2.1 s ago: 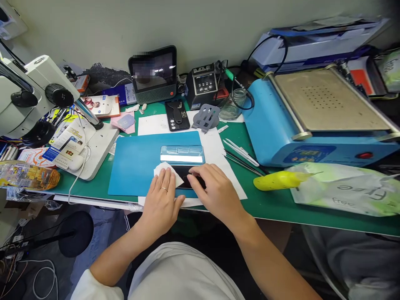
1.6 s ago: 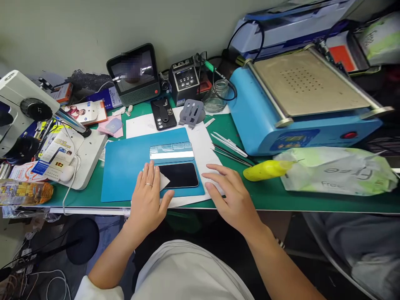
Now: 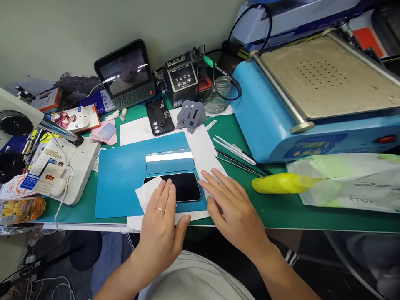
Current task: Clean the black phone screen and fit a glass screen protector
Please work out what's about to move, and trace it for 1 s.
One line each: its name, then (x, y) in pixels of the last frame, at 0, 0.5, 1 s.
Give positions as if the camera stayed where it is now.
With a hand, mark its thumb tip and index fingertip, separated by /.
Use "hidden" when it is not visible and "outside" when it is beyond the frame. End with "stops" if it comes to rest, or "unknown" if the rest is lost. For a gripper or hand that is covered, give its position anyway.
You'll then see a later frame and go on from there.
white cleaning wipe: (151, 194) (153, 194) (183, 188)
left hand: (183, 215)/(176, 185) (172, 209)/(155, 179) (231, 225)/(202, 181)
right hand: (211, 198)/(197, 182) (208, 200)/(195, 183) (217, 197)/(206, 177)

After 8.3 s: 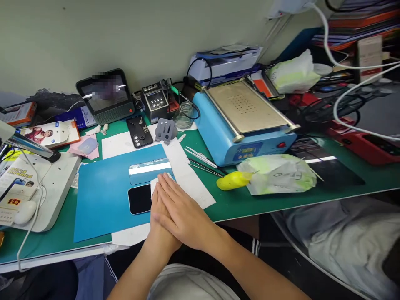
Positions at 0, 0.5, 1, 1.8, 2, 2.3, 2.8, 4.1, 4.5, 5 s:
white cleaning wipe: (156, 186) (165, 190) (167, 191) (172, 193) (164, 185) (144, 192) (149, 201) (166, 192) (142, 189) (129, 203)
right hand: (152, 215)/(154, 184) (159, 220)/(162, 188) (155, 232)/(159, 194) (165, 229)/(167, 194) (154, 226)/(157, 189) (131, 240)/(137, 195) (153, 234)/(140, 208) (172, 225)/(164, 199) (144, 220)/(133, 193) (132, 244)/(117, 215)

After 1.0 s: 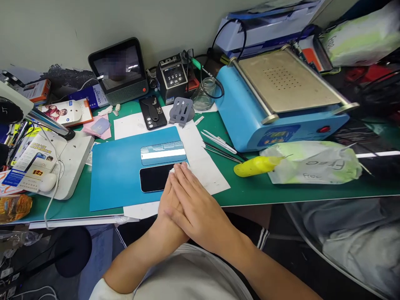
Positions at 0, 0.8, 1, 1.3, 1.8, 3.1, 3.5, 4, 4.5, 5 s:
white cleaning wipe: (177, 171) (181, 174) (174, 166) (153, 172) (158, 180) (176, 173) (152, 169) (139, 181) (176, 172) (148, 170)
right hand: (163, 208)/(168, 174) (172, 206)/(176, 175) (162, 204)/(166, 170) (140, 213)/(146, 175) (160, 211)/(149, 186) (179, 204)/(174, 179) (152, 198)/(143, 172) (140, 217)/(127, 191) (177, 203)/(174, 175) (149, 199)/(140, 171)

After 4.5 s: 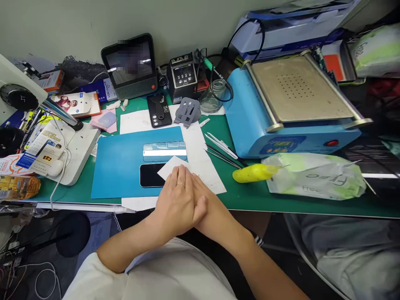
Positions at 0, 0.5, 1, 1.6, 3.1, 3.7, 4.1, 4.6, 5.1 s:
white cleaning wipe: (174, 169) (148, 164) (148, 173) (176, 160) (157, 166) (143, 171) (159, 179) (179, 167) (151, 163)
left hand: (202, 196)/(188, 170) (166, 184)/(158, 164) (165, 204)/(159, 177) (197, 193)/(190, 167) (172, 198)/(165, 170) (157, 201)/(148, 175) (177, 218)/(165, 185) (207, 203)/(190, 172) (166, 190)/(156, 165)
right hand: (172, 199)/(172, 172) (146, 192)/(141, 165) (148, 203)/(139, 179) (174, 191)/(175, 166) (154, 193)/(150, 169) (143, 196)/(132, 174) (160, 209)/(151, 186) (181, 200)/(174, 175) (150, 190)/(142, 166)

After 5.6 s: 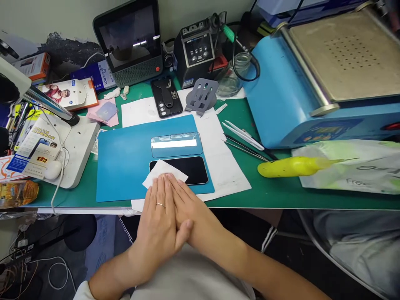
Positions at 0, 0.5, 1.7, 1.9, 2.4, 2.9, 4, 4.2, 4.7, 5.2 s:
white cleaning wipe: (164, 173) (191, 165) (191, 167) (191, 158) (150, 162) (135, 189) (162, 152) (169, 148) (174, 139) (148, 130)
left hand: (189, 218)/(173, 181) (234, 208)/(205, 169) (251, 254)/(203, 175) (251, 231)/(205, 161) (174, 215)/(151, 165) (131, 188)/(138, 177) (153, 168)/(157, 155) (154, 154)/(166, 142) (154, 137)/(160, 131) (145, 131)/(143, 133)
right hand: (166, 206)/(153, 182) (194, 199)/(190, 172) (197, 200)/(196, 176) (192, 190)/(194, 163) (147, 187)/(139, 169) (138, 195)/(129, 194) (196, 150)/(190, 123) stops

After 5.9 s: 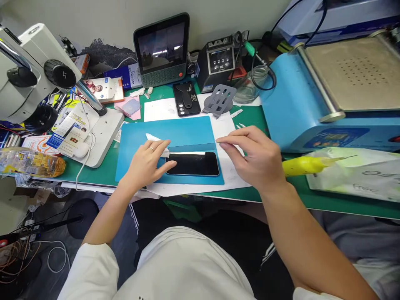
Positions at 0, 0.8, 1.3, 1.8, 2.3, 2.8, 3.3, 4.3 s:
clear glass screen protector: (193, 148) (193, 161) (193, 158) (193, 160) (193, 163) stops
left hand: (171, 159)/(168, 144) (178, 174)/(178, 151) (180, 167)/(182, 146) (179, 171)/(185, 147) (178, 178)/(181, 149) (176, 176)/(180, 150) stops
right hand: (222, 143)/(214, 143) (220, 174)/(208, 173) (217, 170)/(205, 168) (212, 169)/(204, 150) (210, 174)/(206, 151) stops

